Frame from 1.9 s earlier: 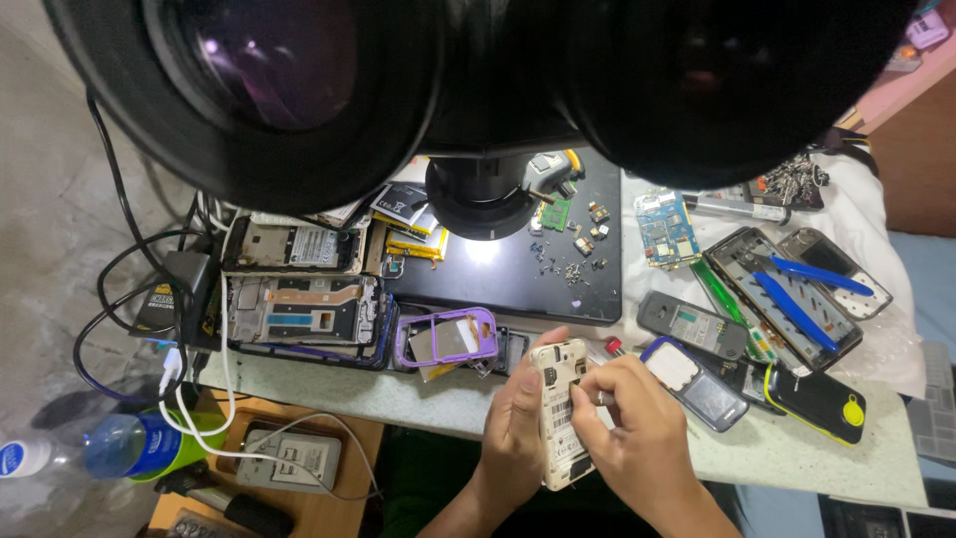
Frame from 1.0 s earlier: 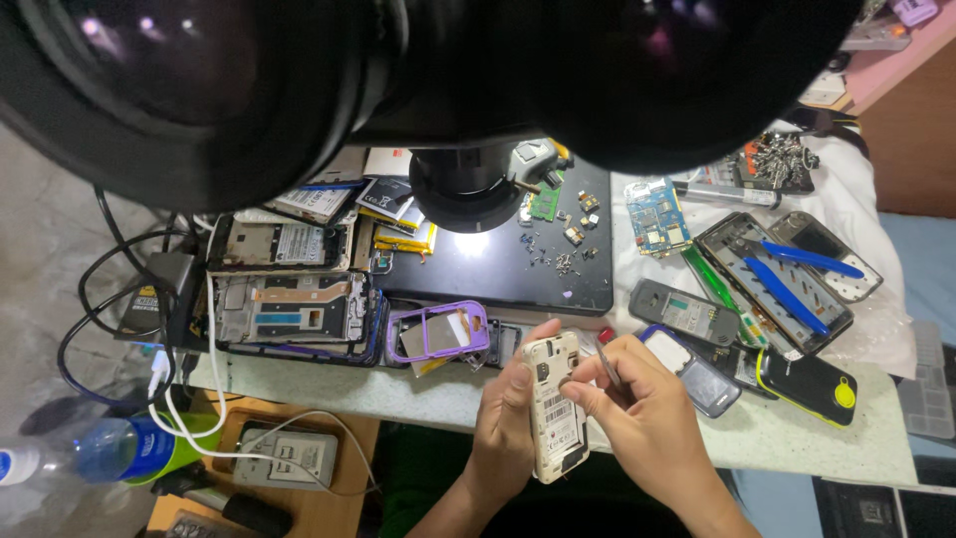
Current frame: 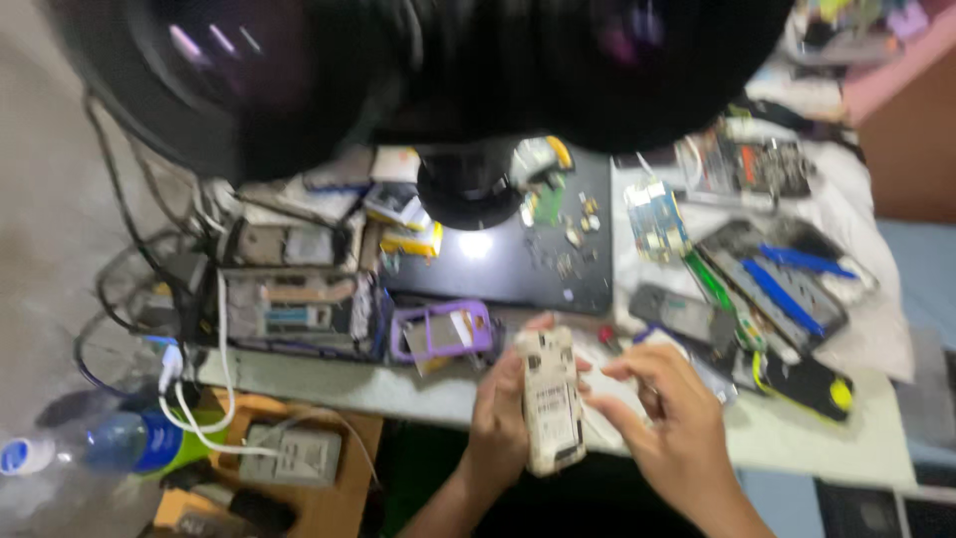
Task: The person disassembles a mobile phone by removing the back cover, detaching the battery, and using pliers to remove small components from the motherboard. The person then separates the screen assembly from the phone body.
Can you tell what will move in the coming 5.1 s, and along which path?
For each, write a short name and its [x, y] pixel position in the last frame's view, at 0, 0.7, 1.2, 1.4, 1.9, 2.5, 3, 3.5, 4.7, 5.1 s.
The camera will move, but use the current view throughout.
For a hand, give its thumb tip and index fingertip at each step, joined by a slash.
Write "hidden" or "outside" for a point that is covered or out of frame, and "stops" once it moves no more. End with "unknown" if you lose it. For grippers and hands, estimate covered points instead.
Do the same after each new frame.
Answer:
metal tweezers: [575, 415] [570, 413] [601, 399] [624, 378] [610, 394] [601, 406] [605, 423] [606, 407] [600, 448] [591, 436]
left hand: [509, 355]/[550, 323] [520, 358]/[555, 325] [531, 359]/[564, 325] [534, 359]/[569, 326] [529, 357]/[563, 320] [540, 371]/[576, 333] [524, 362]/[565, 328] [529, 373]/[567, 333] [517, 373]/[558, 332] [518, 374]/[555, 331]
right hand: [597, 401]/[615, 371] [580, 399]/[578, 381] [576, 391]/[586, 389] [580, 387]/[590, 389] [569, 410]/[578, 392] [576, 403]/[589, 402] [568, 425]/[583, 411] [572, 417]/[587, 416] [572, 440]/[579, 436] [565, 423]/[580, 430]

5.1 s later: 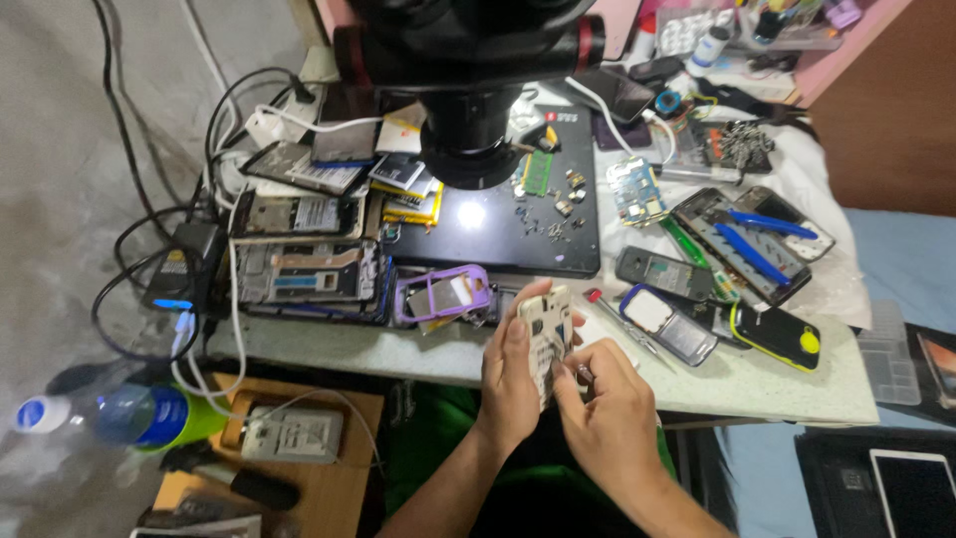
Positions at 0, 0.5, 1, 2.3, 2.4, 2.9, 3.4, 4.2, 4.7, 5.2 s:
metal tweezers: [583, 378] hidden hidden hidden hidden [591, 378] [561, 417] [588, 351] [571, 410] [590, 366]
left hand: [515, 319]/[547, 285] [520, 308]/[560, 276] [514, 306]/[555, 282] [525, 308]/[562, 280] [522, 308]/[557, 279] [529, 314]/[567, 290] [520, 305]/[561, 283] [538, 310]/[576, 289] [524, 302]/[569, 286] [534, 311]/[571, 287]
right hand: [558, 369]/[572, 374] [669, 468]/[666, 470] [609, 428]/[608, 422] [593, 398]/[606, 341] [573, 384]/[595, 317] [567, 361]/[573, 352] [559, 373]/[561, 359] [564, 356]/[577, 345] [576, 374]/[565, 356] [562, 363]/[569, 352]

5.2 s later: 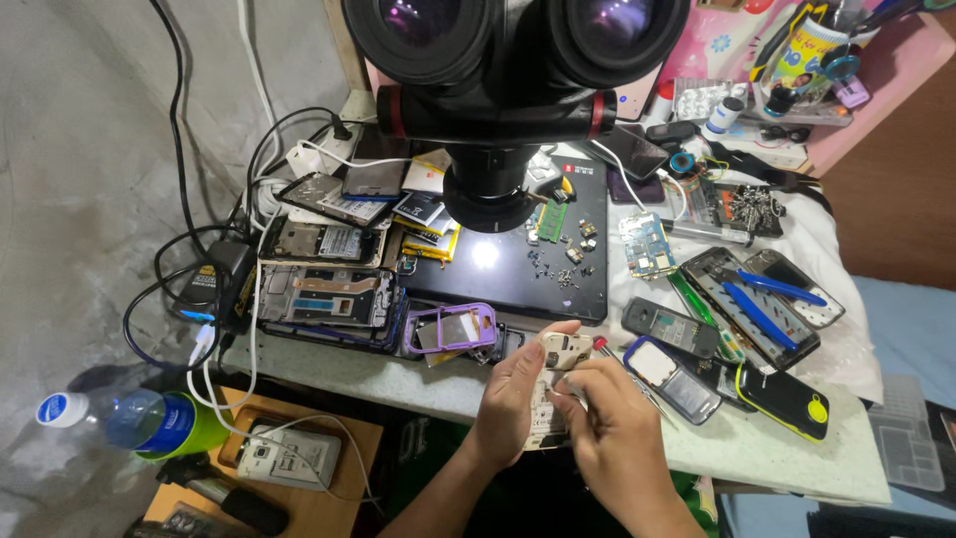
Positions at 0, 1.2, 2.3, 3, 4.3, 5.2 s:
white smartphone body: [553, 389] [548, 379] [552, 386] [548, 384] [551, 391] [530, 378]
white plastic phone back frame: [553, 389] [545, 380] [551, 386] [547, 385] [548, 401] [528, 382]
white barcode sticker: [544, 407] [544, 406] [549, 435] [569, 424] [572, 455] [587, 382]
metal tweezers: [587, 405] [587, 406] [581, 459] [576, 425] [626, 476] [612, 381]
left hand: [536, 347]/[574, 326] [524, 334]/[561, 313] [524, 339]/[560, 317] [525, 341]/[559, 318] [521, 340]/[557, 316] [485, 332]/[533, 306]
right hand: [560, 400]/[567, 389] [576, 406]/[573, 381] [557, 447]/[562, 447] [573, 429]/[567, 410] [582, 463]/[572, 451] [615, 395]/[605, 368]

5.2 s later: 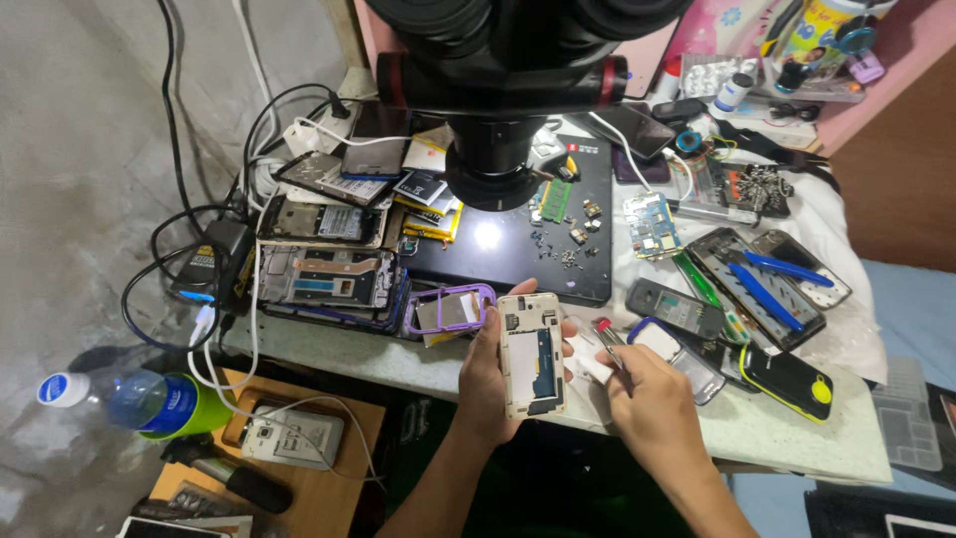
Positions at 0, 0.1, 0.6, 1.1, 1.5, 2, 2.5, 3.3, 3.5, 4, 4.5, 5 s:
white smartphone body: [532, 354] [531, 353] [534, 350] [528, 350] [526, 351] [536, 357] [548, 367] [549, 370] [550, 371] [554, 380] [565, 391] [567, 393]
white plastic phone back frame: [532, 354] [527, 350] [531, 349] [579, 332] [614, 363] [589, 389] stops
metal tweezers: [614, 359] [616, 363] [639, 399] [676, 394] [700, 390] [636, 359] [614, 357] [597, 329] [593, 322] [594, 314] [579, 338] [602, 337]
left hand: [487, 308]/[535, 283] [486, 309]/[536, 284] [508, 312]/[528, 281] [498, 310]/[525, 279] [471, 306]/[535, 283] [486, 309]/[550, 291] [517, 316]/[573, 313] [521, 315]/[576, 344] [521, 318]/[578, 335] [543, 326]/[566, 312] [560, 338]/[564, 325] [573, 348]/[573, 332]
right hand: [616, 373]/[607, 347] [612, 371]/[604, 342] [604, 381]/[612, 357] [623, 380]/[622, 366] [676, 381]/[666, 378] [625, 367]/[638, 358] [576, 354]/[582, 336] [585, 334]/[570, 317] [572, 321]/[570, 315] [575, 326]/[570, 326] [585, 351]/[587, 332] [587, 342]/[587, 332]

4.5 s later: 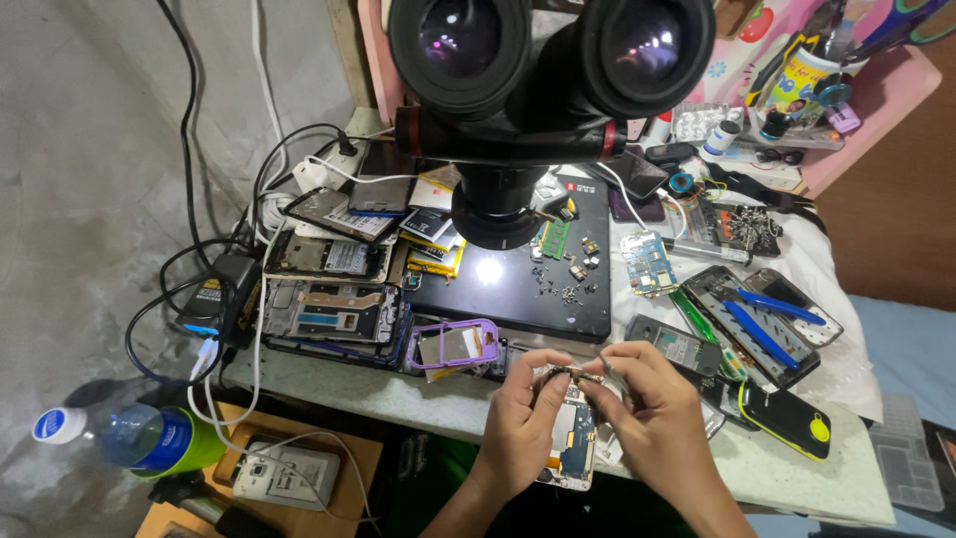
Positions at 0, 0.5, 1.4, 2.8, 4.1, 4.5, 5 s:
metal tweezers: [584, 375] [607, 375] [576, 367] [642, 365] [623, 370] [634, 289] [599, 234]
left hand: [566, 375]/[569, 362] [578, 385]/[578, 369] [583, 380]/[576, 381] [577, 381]/[579, 371] [589, 387]/[590, 379] [579, 381]/[580, 361] [580, 383]/[579, 359]
right hand: [590, 389]/[593, 370] [592, 380]/[592, 369] [581, 382]/[592, 371] [613, 374]/[605, 374] [605, 382]/[616, 387] [617, 308]/[625, 315] [595, 245]/[601, 247]

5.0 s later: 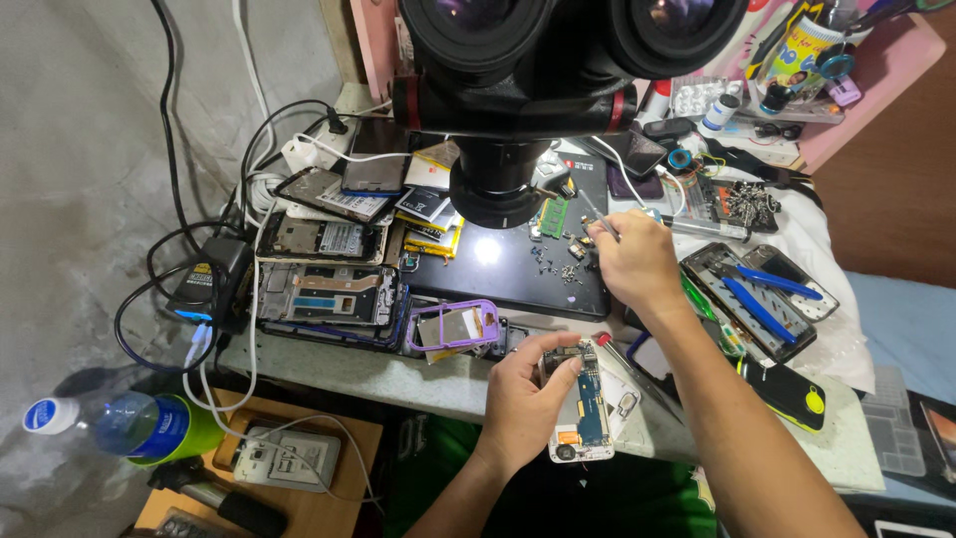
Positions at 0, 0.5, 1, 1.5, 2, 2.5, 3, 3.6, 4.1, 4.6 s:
white smartphone body: [577, 402] [577, 380] [581, 374] [583, 369] [582, 369] [586, 368] [586, 372] [588, 377] [583, 387] [581, 395]
metal tweezers: [597, 214] [626, 358] [646, 370] [667, 396] [646, 386] [625, 377] [625, 382] [620, 374] [611, 364] [602, 352]
left hand: [580, 363]/[579, 339] [562, 349]/[559, 318] [572, 374]/[561, 312] [569, 370]/[557, 311] [571, 371]/[557, 311] [571, 373]/[557, 308] [576, 369]/[563, 314] [572, 373]/[563, 318] [577, 382]/[575, 334] [580, 386]/[581, 338]
right hand: [594, 225]/[600, 227] [601, 374]/[609, 366] [617, 375]/[606, 363] [639, 407]/[634, 390] [606, 403]/[624, 384] [594, 395]/[626, 377] [593, 394]/[622, 374] [591, 398]/[619, 388] [624, 357]/[628, 338] [611, 363]/[609, 341]

